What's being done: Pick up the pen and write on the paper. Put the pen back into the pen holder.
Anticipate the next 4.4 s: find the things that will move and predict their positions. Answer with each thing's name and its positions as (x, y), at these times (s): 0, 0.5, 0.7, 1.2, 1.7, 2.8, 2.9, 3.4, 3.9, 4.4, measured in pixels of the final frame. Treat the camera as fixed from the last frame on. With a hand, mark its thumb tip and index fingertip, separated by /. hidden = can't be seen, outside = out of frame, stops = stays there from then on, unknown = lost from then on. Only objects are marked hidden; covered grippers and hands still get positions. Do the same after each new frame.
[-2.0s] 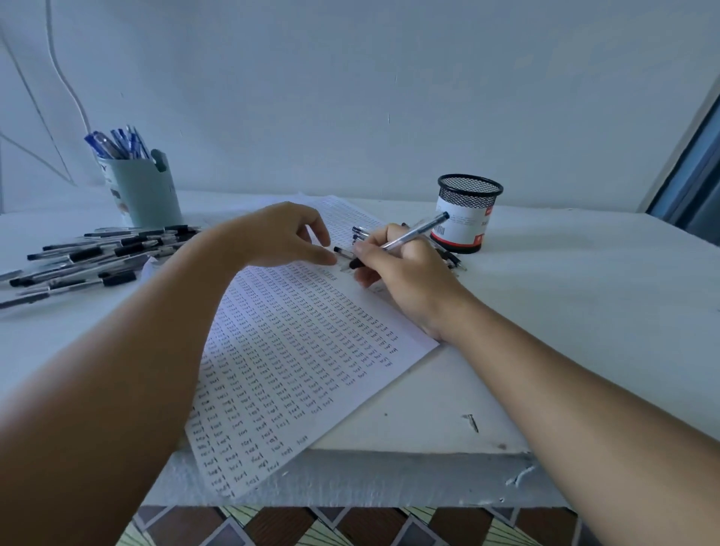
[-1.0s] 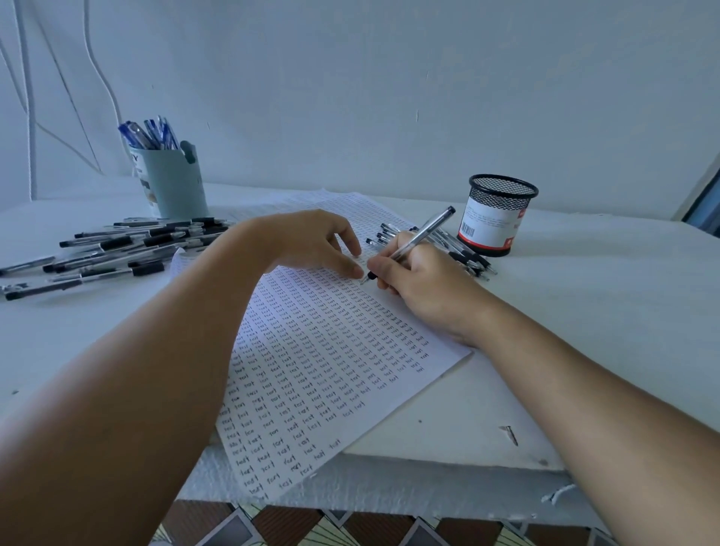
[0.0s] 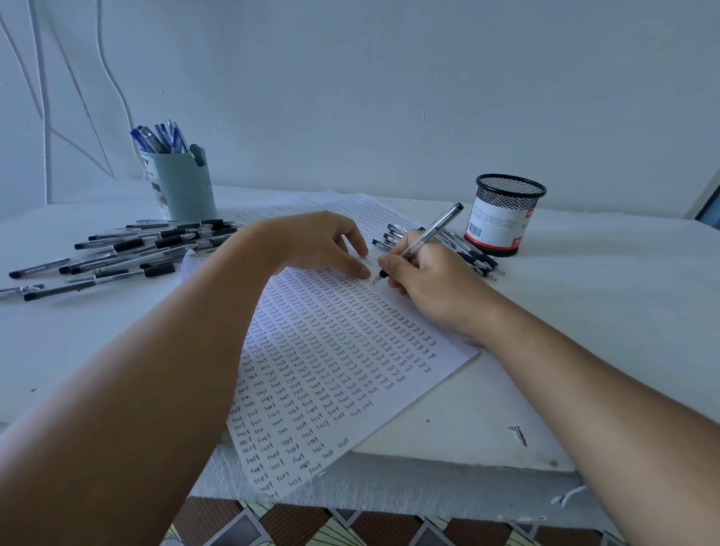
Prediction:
clear pen with black grip: (420, 242) (417, 243) (421, 242) (467, 187) (410, 235) hidden hidden hidden hidden hidden
clear pen with black grip: hidden hidden hidden hidden hidden hidden hidden (181, 219) (342, 188) (421, 209)
left hand: (372, 275)/(366, 257) (372, 276)/(367, 257) (371, 276)/(367, 257) (373, 272)/(366, 256) (373, 275)/(368, 257) (162, 271)/(159, 260) (160, 274)/(160, 262) (199, 190)/(201, 182) (326, 227)/(325, 231) (365, 269)/(354, 253)
right hand: (379, 252)/(383, 266) (378, 252)/(384, 266) (381, 251)/(387, 266) (434, 196)/(425, 205) (410, 233)/(407, 232) (216, 278)/(228, 267) (217, 277)/(229, 267) (230, 246)/(245, 203) (331, 189)/(335, 214) (415, 153)/(404, 179)

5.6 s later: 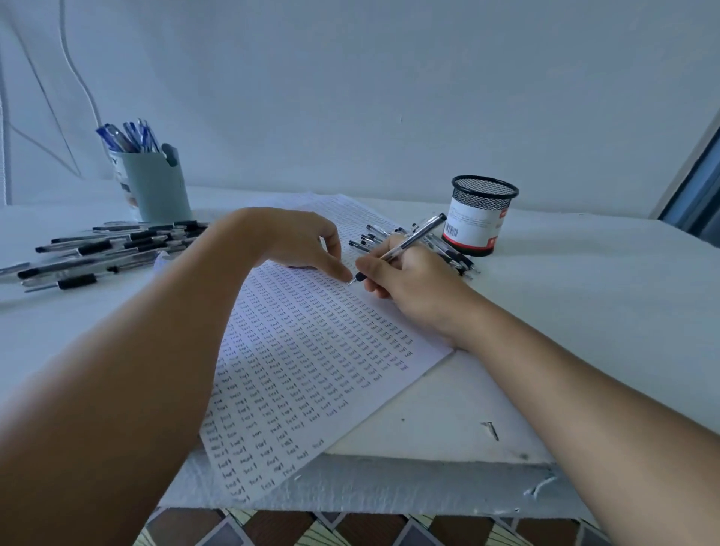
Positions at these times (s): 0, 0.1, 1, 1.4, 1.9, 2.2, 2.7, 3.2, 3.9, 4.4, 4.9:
clear pen with black grip: (399, 248) (401, 247) (403, 248) (402, 248) (403, 247) (404, 248) (434, 197) (378, 232) hidden hidden hidden
left hand: (355, 282)/(334, 266) (353, 282)/(334, 267) (353, 278)/(335, 265) (352, 279)/(334, 265) (352, 278)/(334, 265) (353, 279)/(335, 265) (353, 278)/(334, 265) (352, 278)/(334, 264) (260, 224)/(263, 221) (139, 258)/(139, 257) (144, 265)/(148, 255)
right hand: (356, 256)/(362, 271) (358, 257)/(365, 268) (359, 259)/(368, 271) (361, 258)/(367, 270) (360, 257)/(367, 270) (362, 257)/(371, 269) (403, 201)/(397, 206) (397, 226)/(391, 242) (283, 238)/(284, 232) (191, 273)/(205, 262) (189, 272)/(208, 263)

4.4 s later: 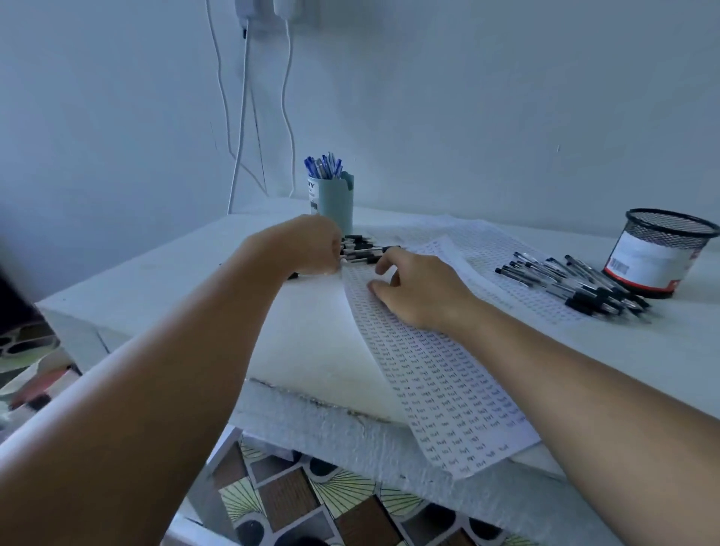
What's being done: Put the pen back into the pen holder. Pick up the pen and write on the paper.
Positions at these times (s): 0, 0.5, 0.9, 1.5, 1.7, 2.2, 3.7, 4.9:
white translucent pen: hidden hidden (346, 210) (476, 223) (521, 220) (517, 271) (580, 277) (577, 275)
left hand: (327, 262)/(326, 261) (328, 268)/(332, 260) (358, 226)/(356, 221) (455, 223)/(448, 238) (461, 251)/(451, 258) (495, 255)/(500, 273) (517, 301)/(475, 284) (502, 302)/(490, 287)
right hand: (370, 279)/(377, 271) (369, 278)/(379, 272) (378, 271)/(388, 250) (474, 222)/(481, 241) (508, 221)/(500, 220) (550, 228)/(514, 211) (531, 283)/(537, 293) (527, 283)/(533, 294)

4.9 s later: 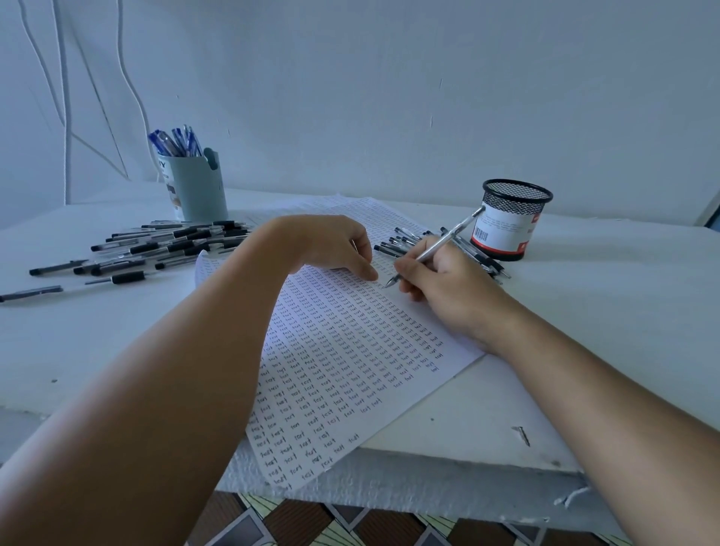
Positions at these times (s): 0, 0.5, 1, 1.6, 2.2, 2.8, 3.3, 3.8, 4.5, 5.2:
white translucent pen: (435, 247) (470, 231) outside outside hidden hidden hidden hidden hidden hidden
clear pen with black grip: hidden hidden hidden hidden hidden hidden hidden hidden (259, 196) (404, 231)
left hand: (377, 280)/(367, 266) (405, 248)/(393, 244) (661, 272)/(643, 270) outside outside (447, 225)/(442, 225) (199, 264)/(201, 261) (169, 259)/(171, 263) (262, 194)/(257, 196) (362, 262)/(355, 252)
right hand: (393, 258)/(399, 269) (434, 221)/(432, 250) (697, 260)/(685, 291) outside outside (480, 224)/(483, 255) (218, 261)/(236, 263) (225, 271)/(241, 262) (270, 205)/(274, 191) (417, 188)/(409, 180)

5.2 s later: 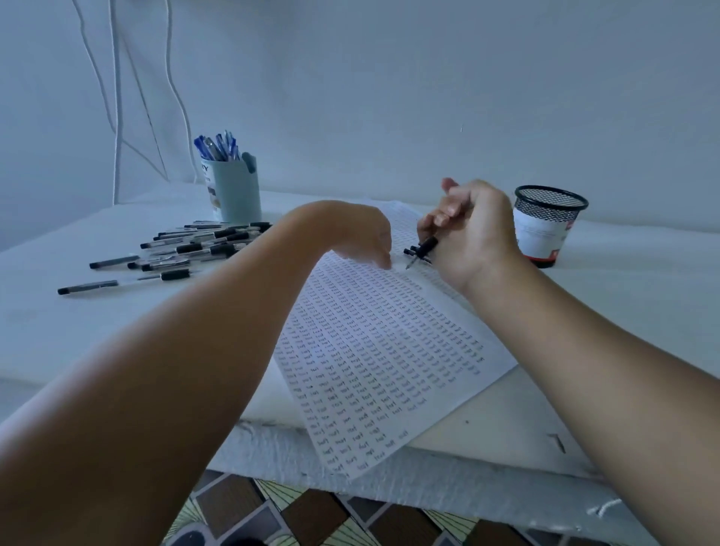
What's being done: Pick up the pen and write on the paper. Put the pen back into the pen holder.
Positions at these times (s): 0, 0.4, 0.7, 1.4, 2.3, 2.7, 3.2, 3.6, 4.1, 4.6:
clear pen with black grip: (436, 236) (469, 252) (491, 243) (470, 255) (464, 256) (467, 254) (466, 255) (465, 255) (496, 232) (445, 231)
left hand: (393, 265)/(386, 255) (395, 292)/(390, 251) (399, 271)/(386, 255) (411, 289)/(394, 271) (409, 286)/(393, 271) (409, 286)/(392, 271) (409, 286)/(394, 272) (410, 286)/(393, 272) (409, 280)/(391, 269) (407, 276)/(393, 267)
right hand: (451, 194)/(443, 187) (448, 219)/(445, 226) (496, 208)/(443, 244) (420, 267)/(428, 277) (421, 270)/(425, 282) (422, 270)/(426, 282) (423, 269)/(427, 280) (424, 269)/(428, 280) (460, 240)/(457, 247) (441, 228)/(430, 220)

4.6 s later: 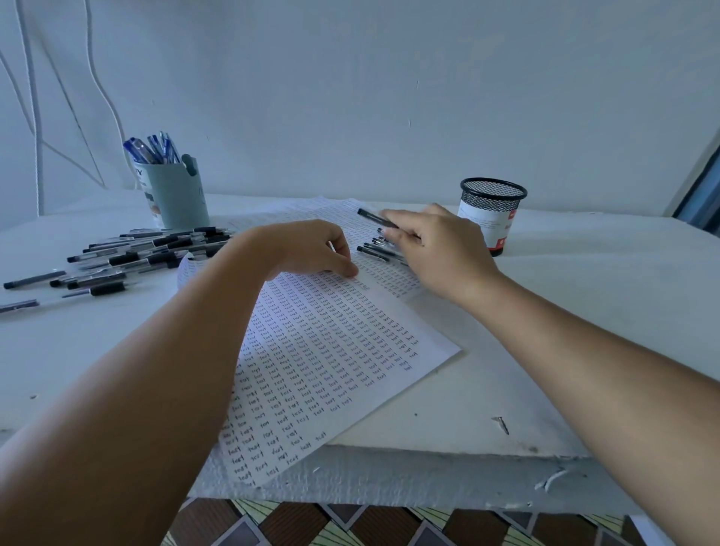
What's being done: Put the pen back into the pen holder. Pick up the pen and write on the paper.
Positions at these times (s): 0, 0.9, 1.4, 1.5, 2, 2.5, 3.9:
clear pen with black grip: hidden hidden hidden hidden (217, 205) (356, 195) (416, 255)
left hand: (360, 273)/(346, 265) (214, 247)/(214, 238) (149, 250)/(163, 246) (154, 248)/(167, 248) (229, 166)/(234, 158) (316, 221)/(309, 228) (358, 279)/(345, 262)
right hand: (389, 223)/(379, 216) (255, 262)/(257, 253) (210, 283)/(222, 274) (212, 281)/(224, 275) (239, 252)/(241, 196) (352, 205)/(349, 215) (370, 268)/(375, 271)

